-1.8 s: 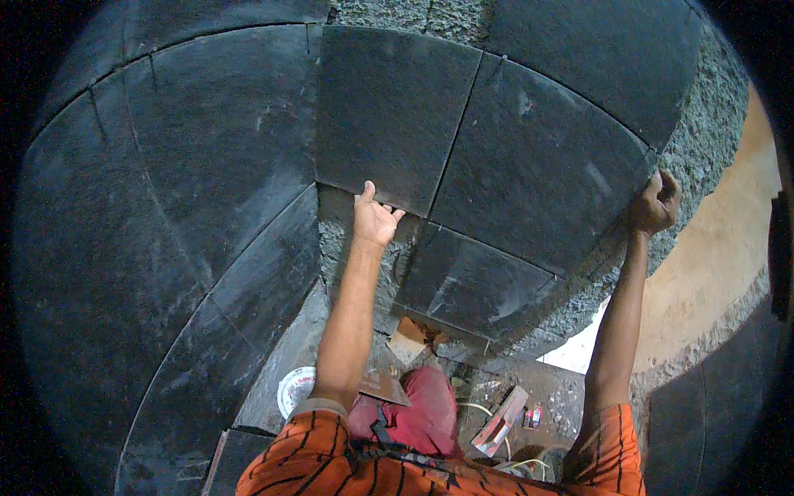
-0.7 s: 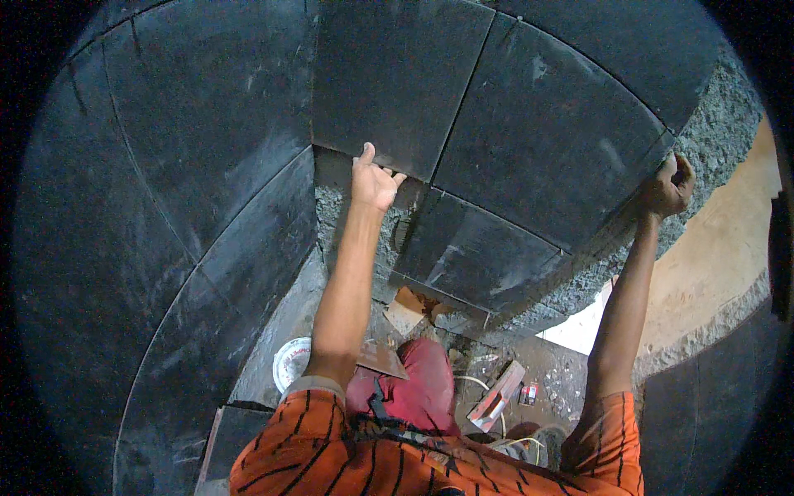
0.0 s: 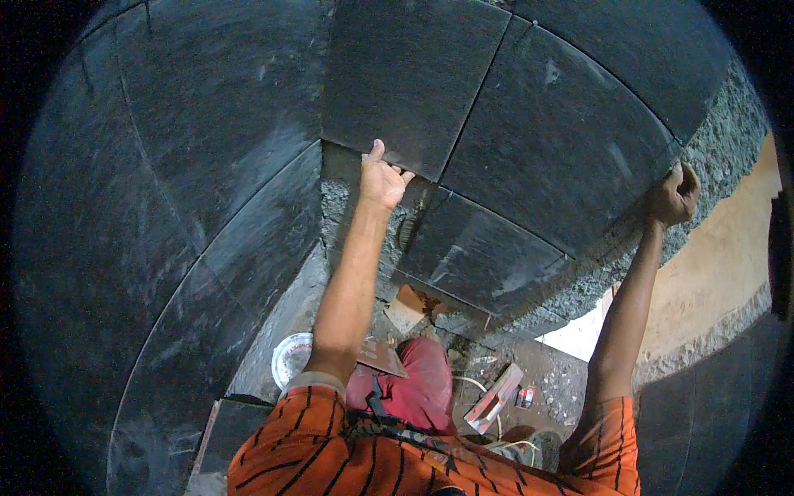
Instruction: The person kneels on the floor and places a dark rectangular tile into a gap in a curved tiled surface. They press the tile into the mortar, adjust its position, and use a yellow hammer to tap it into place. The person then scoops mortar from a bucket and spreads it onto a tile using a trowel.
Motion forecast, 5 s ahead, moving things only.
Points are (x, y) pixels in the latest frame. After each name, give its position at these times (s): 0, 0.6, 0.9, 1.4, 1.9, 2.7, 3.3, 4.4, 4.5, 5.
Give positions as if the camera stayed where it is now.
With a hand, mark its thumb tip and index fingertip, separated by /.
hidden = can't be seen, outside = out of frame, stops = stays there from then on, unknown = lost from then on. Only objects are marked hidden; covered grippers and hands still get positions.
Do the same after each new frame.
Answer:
right hand: (680, 165)/(683, 163) (678, 167)/(681, 164) (689, 161)/(691, 161) outside outside outside outside outside outside outside

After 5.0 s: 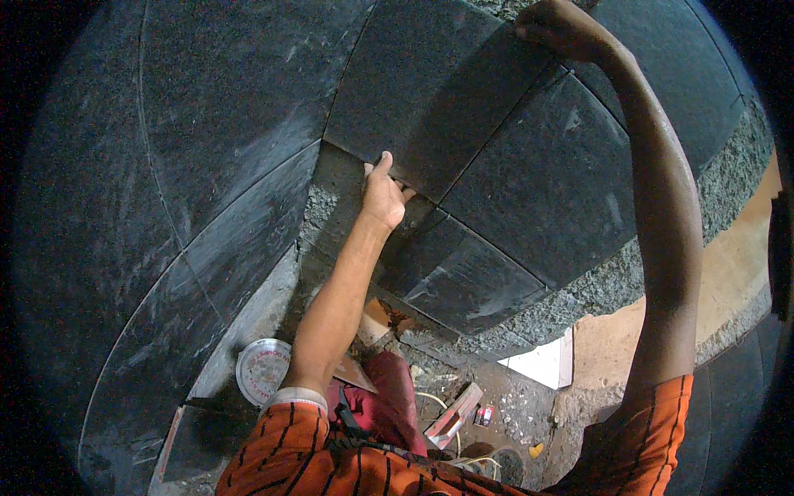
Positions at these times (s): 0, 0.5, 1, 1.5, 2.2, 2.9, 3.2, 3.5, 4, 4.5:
right hand: (524, 30)/(527, 30) (520, 31)/(526, 33) (508, 30)/(519, 35) (515, 32)/(527, 37) (503, 31)/(512, 31) (520, 30)/(521, 28) (517, 30)/(515, 26) (531, 30)/(529, 26) (509, 31)/(515, 32) (513, 30)/(517, 33)

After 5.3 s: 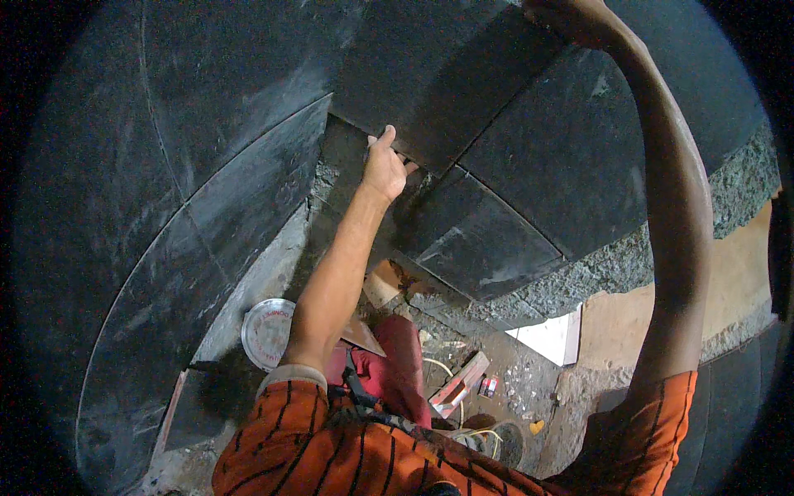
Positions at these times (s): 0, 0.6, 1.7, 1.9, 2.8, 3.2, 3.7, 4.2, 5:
dark rectangular tile: (440, 68) (408, 108) (376, 162) stops
left hand: (390, 125)/(401, 124) (372, 162)/(360, 163) (351, 206)/(337, 209) (353, 206)/(340, 209) (351, 208)/(339, 212) (352, 208)/(338, 216) (347, 210)/(337, 216) (344, 212)/(345, 211) (343, 211)/(356, 209)
right hand: (534, 16)/(536, 13) (494, 58)/(498, 48) (438, 133)/(444, 129) (438, 137)/(445, 134) (431, 144)/(440, 142) stops

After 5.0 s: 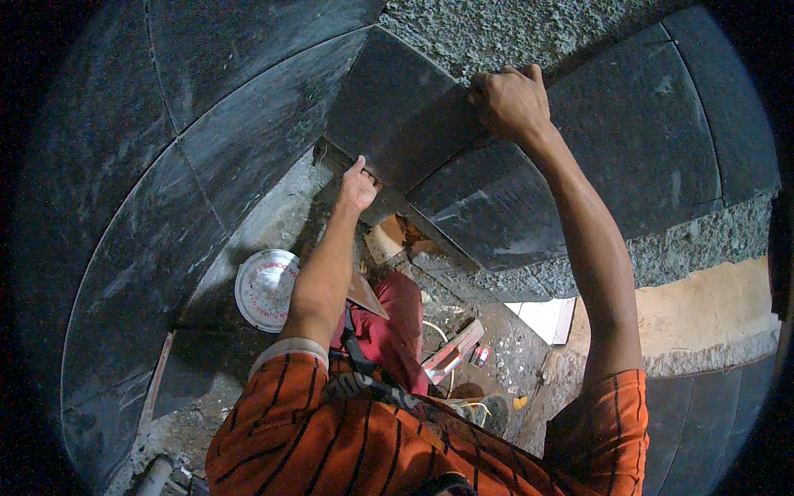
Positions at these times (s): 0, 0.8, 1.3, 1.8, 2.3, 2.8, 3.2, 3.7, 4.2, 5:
dark rectangular tile: (403, 109) (405, 110) (405, 110) (404, 110) (405, 110) (399, 111) (410, 134) (290, 487) (226, 404) (210, 375)
left hand: (361, 156)/(374, 155) (364, 155)/(378, 153) (365, 156)/(376, 155) (363, 158)/(375, 154) (364, 156)/(378, 154) (366, 157)/(378, 156) (339, 180)/(333, 177) (265, 439)/(228, 376) (199, 419)/(186, 419) (170, 386)/(158, 374)
right hand: (477, 95)/(484, 94) (476, 95)/(487, 91) (479, 95)/(486, 92) (478, 94)/(482, 90) (480, 96)/(482, 91) (452, 89)/(467, 91) (481, 102)/(492, 96) (317, 393)/(316, 374) (270, 381)/(260, 371) (339, 356)/(337, 347)

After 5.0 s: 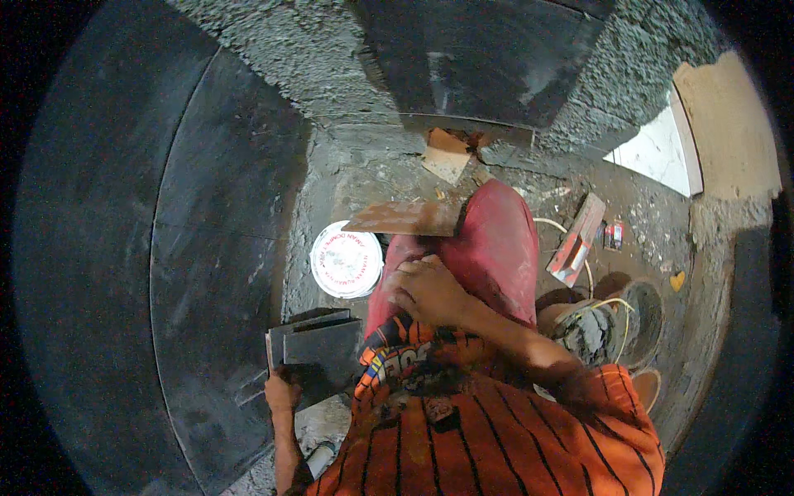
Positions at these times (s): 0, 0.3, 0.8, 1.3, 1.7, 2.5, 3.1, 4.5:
dark rectangular tile: (323, 357) (313, 354) (293, 352) (307, 350) (305, 363) stops
left hand: (295, 380)/(285, 374) (291, 371)/(281, 363) (278, 371)/(269, 365) (303, 342)/(295, 336) (361, 286)/(360, 281) (340, 303)/(337, 297) (446, 266)/(448, 263) (401, 184)/(403, 183)
right hand: (394, 298)/(393, 290) (450, 276)/(448, 267) (556, 299)/(560, 289) (552, 321)/(556, 313) (591, 344)/(597, 340) (545, 261)/(548, 262) (460, 280)/(466, 279) (452, 429)/(459, 432)

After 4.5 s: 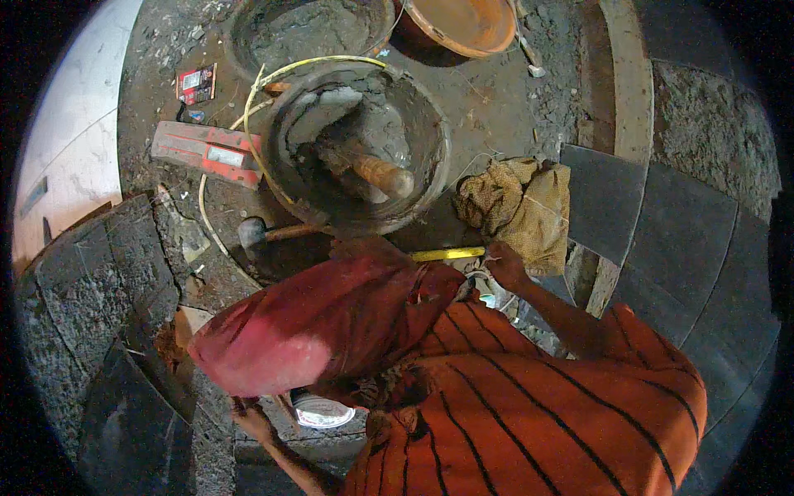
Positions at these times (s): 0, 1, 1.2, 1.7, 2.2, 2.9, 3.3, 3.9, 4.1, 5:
yellow-handled hammer: (440, 254) hidden hidden (312, 236) (223, 394) (209, 411) (210, 401) (202, 402) (210, 402) (187, 396)
left hand: (244, 397)/(241, 391) (216, 412)/(211, 405) (202, 407)/(198, 401) (192, 407)/(188, 403) (191, 409)/(186, 402) (189, 409)/(184, 401) (189, 407)/(185, 400) (188, 405)/(183, 399) (189, 405)/(184, 400) (198, 371)/(203, 362)
right hand: (485, 257)/(488, 249) (452, 206)/(460, 196) (474, 187)/(484, 177) (373, 256)/(389, 224) (231, 407)/(204, 386) (205, 422)/(175, 404) (198, 412)/(163, 396) (193, 410)/(164, 395) (194, 411)/(165, 397) (207, 413)/(185, 382)

